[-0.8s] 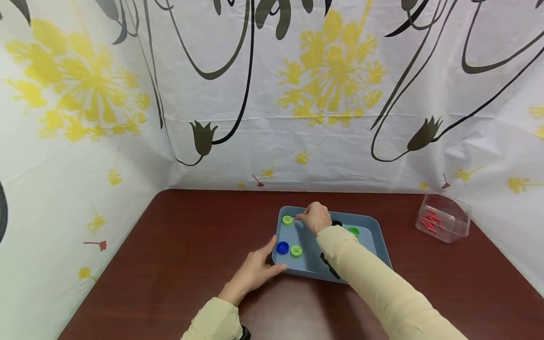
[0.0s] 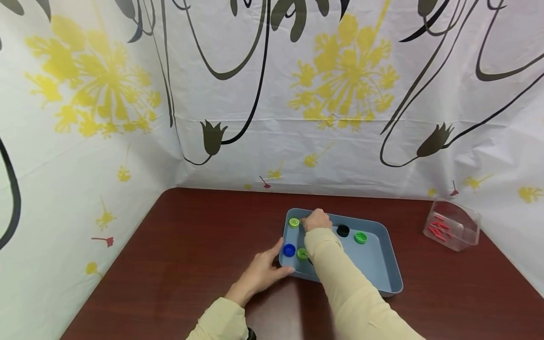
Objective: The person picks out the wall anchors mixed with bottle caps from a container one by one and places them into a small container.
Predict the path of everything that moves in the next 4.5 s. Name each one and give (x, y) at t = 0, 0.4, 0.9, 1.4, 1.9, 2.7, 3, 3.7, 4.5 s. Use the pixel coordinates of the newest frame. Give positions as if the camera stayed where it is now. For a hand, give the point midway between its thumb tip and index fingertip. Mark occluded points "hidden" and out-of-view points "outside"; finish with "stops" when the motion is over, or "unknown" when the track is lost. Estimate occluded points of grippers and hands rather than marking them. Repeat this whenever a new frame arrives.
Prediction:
right hand: (312, 220) (313, 220) (314, 220) (313, 219) (311, 221) (312, 221) (315, 220) (352, 219) (394, 217)

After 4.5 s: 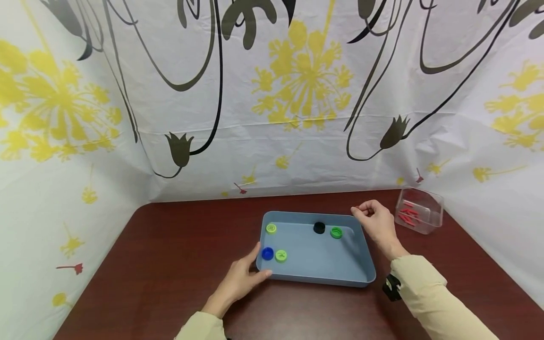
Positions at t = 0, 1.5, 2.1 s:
small red wall anchor: (366, 211) (432, 212) (436, 222)
right hand: (362, 210) (434, 212) (436, 222)

